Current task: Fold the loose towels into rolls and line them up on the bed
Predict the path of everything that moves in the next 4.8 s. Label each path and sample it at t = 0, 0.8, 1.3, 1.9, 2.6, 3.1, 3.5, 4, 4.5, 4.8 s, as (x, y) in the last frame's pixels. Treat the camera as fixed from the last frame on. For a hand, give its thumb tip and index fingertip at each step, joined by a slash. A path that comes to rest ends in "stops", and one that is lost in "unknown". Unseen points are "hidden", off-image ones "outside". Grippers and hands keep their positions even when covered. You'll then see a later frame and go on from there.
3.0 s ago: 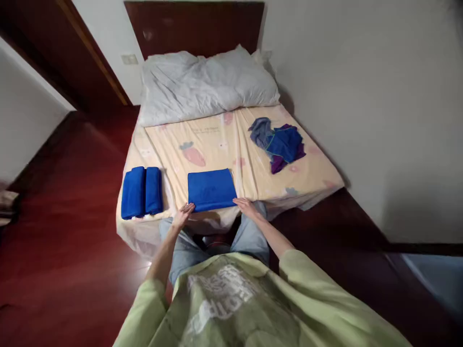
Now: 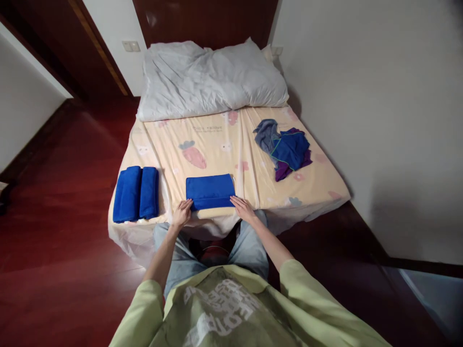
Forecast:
bright blue towel: (211, 192) (211, 200) (210, 200) (210, 201) (210, 201) (210, 200) (209, 199) (209, 197) stops
left hand: (189, 211)/(195, 202) (185, 222)/(192, 211) (186, 211)/(187, 211) (186, 212)/(186, 217) (191, 217)/(196, 209) (188, 218)/(193, 207) (187, 210)/(188, 205) (186, 203)/(185, 203) (185, 199)/(183, 198) (189, 205)/(193, 200)
right hand: (237, 206)/(227, 200) (239, 212)/(230, 204) (234, 201)/(237, 205) (232, 198)/(233, 202) (235, 206)/(227, 202) (235, 205)/(228, 199) (235, 201)/(230, 196) (231, 192)/(231, 193) (228, 188)/(230, 191) (229, 192)/(223, 189)

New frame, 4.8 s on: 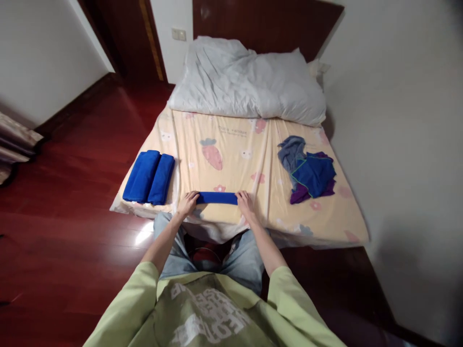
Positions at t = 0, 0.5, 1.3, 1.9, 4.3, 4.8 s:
bright blue towel: (216, 198) (219, 199) (148, 182) (153, 179) stops
left hand: (195, 202)/(201, 197) (195, 200)/(199, 198) (134, 216)/(139, 209) (149, 206)/(155, 201) unknown
right hand: (238, 200)/(233, 196) (242, 201)/(234, 196) (167, 153)/(165, 155) (161, 156)/(160, 157) (301, 190)/(298, 188) (341, 172)/(338, 168)

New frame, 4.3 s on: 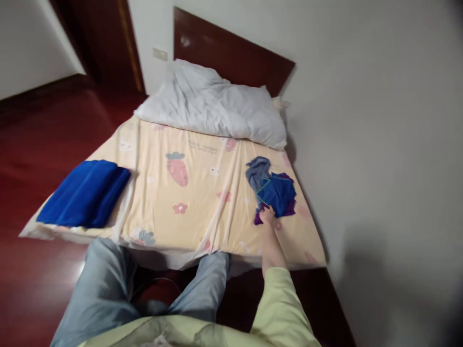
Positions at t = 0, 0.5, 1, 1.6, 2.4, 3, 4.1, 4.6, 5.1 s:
blue towel with green trim: (276, 194) (280, 190) (248, 216) outside outside outside outside outside outside
right hand: (264, 210)/(263, 207) (297, 192)/(294, 189) unknown

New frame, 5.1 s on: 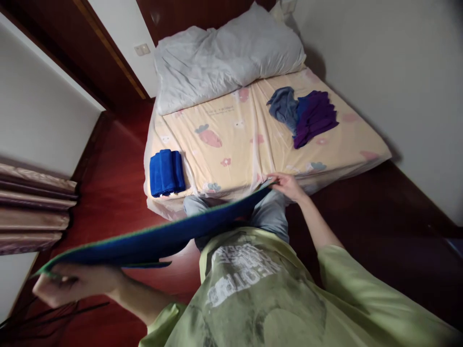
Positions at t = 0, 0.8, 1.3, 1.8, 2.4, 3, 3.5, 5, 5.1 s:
blue towel with green trim: (163, 241) (230, 150) (235, 150) (235, 138) (230, 121) (228, 115) (235, 159) (236, 172) (235, 172)
left hand: (96, 235)/(100, 231) (138, 142)/(139, 140) (145, 131)/(143, 128) (156, 124)/(156, 127) (163, 97)/(162, 99) (171, 135)/(169, 137) (198, 188)/(199, 191) unknown
right hand: (268, 186)/(266, 180) (357, 85)/(360, 90) (357, 70)/(359, 76) (342, 82)/(347, 86) (306, 62)/(312, 64) (310, 104)/(308, 105) (295, 168)/(292, 170) (275, 126)/(274, 131) (276, 126)/(275, 130)

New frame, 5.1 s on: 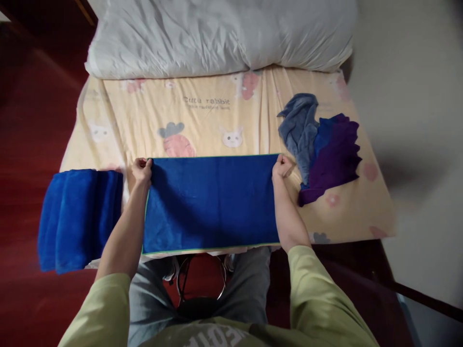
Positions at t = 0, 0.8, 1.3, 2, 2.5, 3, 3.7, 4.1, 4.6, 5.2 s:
right hand: (282, 155)/(278, 158) (279, 156)/(277, 156) (231, 168)/(236, 157) (249, 167)/(260, 158) (237, 201)/(243, 186) (267, 223)/(275, 209) (226, 265)/(227, 255) (221, 252)/(224, 250) (222, 242)/(225, 234) (219, 241)/(222, 233)

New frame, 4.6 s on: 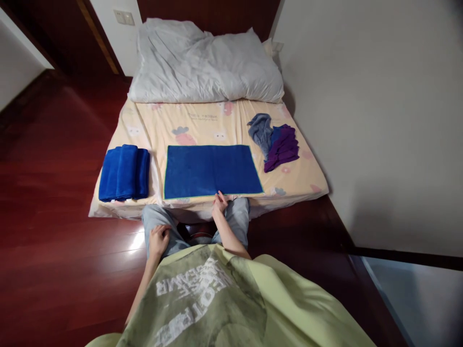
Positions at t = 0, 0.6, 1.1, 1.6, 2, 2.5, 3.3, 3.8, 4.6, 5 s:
blue towel with green trim: (211, 171) (212, 171) (213, 175) (212, 175) (212, 173) (212, 164) (212, 125) (210, 120) (214, 175) (211, 166)
left hand: (168, 230)/(172, 230) (184, 196)/(186, 196) (212, 146)/(213, 146) (211, 146)/(212, 146) (214, 144)/(213, 142) (207, 114)/(201, 113) (140, 73)/(130, 60) (125, 70)/(116, 62) (139, 151)/(136, 145) (167, 137)/(160, 134)
right hand: (217, 194)/(218, 192) (215, 195)/(216, 194) (215, 198)/(215, 198) (214, 197)/(218, 195) (216, 195)/(218, 194) (239, 186)/(238, 185) (300, 84)/(298, 86) (297, 87)/(300, 87) (291, 157)/(294, 151) (256, 139)/(261, 137)

